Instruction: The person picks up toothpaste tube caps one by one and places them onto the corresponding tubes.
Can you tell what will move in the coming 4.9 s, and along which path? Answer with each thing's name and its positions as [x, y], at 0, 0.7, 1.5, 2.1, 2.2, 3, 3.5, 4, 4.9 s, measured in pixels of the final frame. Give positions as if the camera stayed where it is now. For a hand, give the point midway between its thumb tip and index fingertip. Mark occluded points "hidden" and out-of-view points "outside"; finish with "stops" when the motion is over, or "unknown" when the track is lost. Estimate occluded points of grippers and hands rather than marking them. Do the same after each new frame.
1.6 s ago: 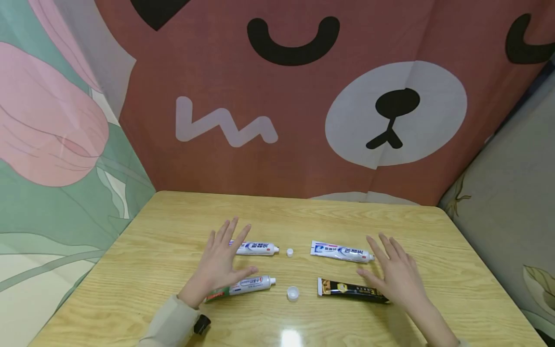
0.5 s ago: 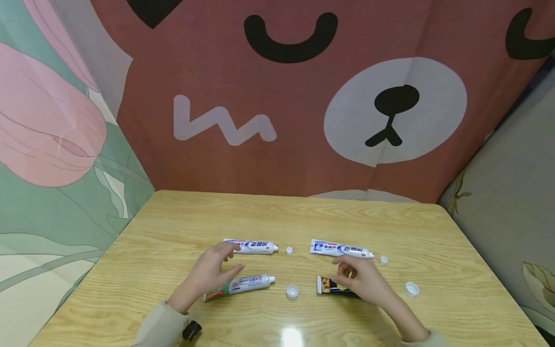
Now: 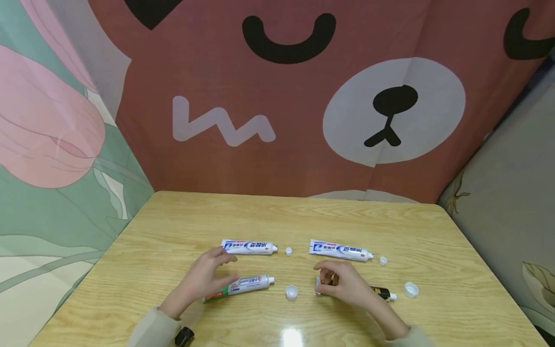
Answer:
green and white toothpaste tube: [239, 286] [239, 286] [239, 286] [239, 287] [239, 287] [239, 286] [238, 284] [238, 281] [241, 274]
large white cap: [291, 292] [291, 292] [291, 292] [292, 292] [292, 292] [293, 289] [296, 286] [297, 285] [295, 273]
left hand: [239, 270] [237, 277] [236, 283] [237, 286] [237, 287] [236, 292] [236, 288] [236, 285] [238, 279]
right hand: [317, 281] [300, 290] [294, 296] [292, 297] [292, 297] [293, 294] [295, 293] [297, 292] [293, 278]

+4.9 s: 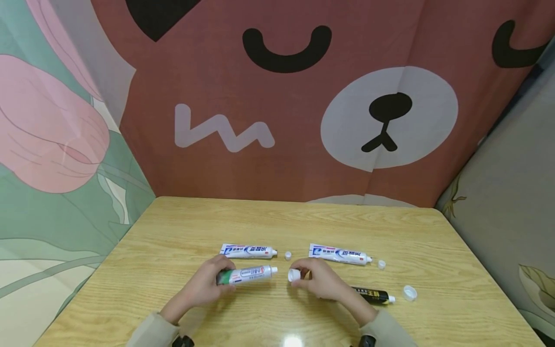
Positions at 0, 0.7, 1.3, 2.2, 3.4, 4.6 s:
large white cap: [294, 276] [286, 269] stops
right hand: [292, 280] [283, 272] [282, 269] [281, 267] [282, 265] [286, 270]

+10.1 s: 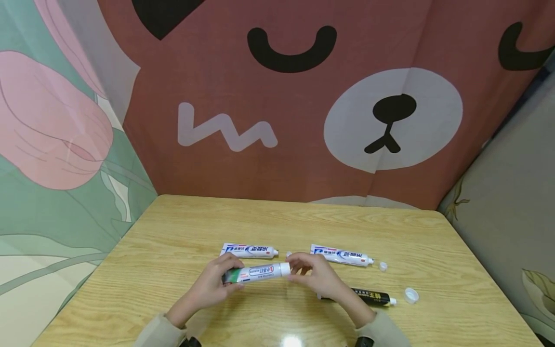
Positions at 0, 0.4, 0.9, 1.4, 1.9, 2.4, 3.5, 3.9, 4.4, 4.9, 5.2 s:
green and white toothpaste tube: [249, 274] [249, 275] [249, 278] [249, 285] [251, 287] stops
large white cap: [285, 269] [285, 271] [285, 270] [283, 276] [284, 281] stops
left hand: [247, 279] [247, 280] [246, 284] [247, 291] [249, 295] [248, 296] [246, 268] [247, 253] [248, 246] [248, 249] [249, 251]
right hand: [288, 270] [286, 273] [286, 274] [286, 278] [287, 282] [286, 285] [291, 267] [292, 256] [290, 254] stops

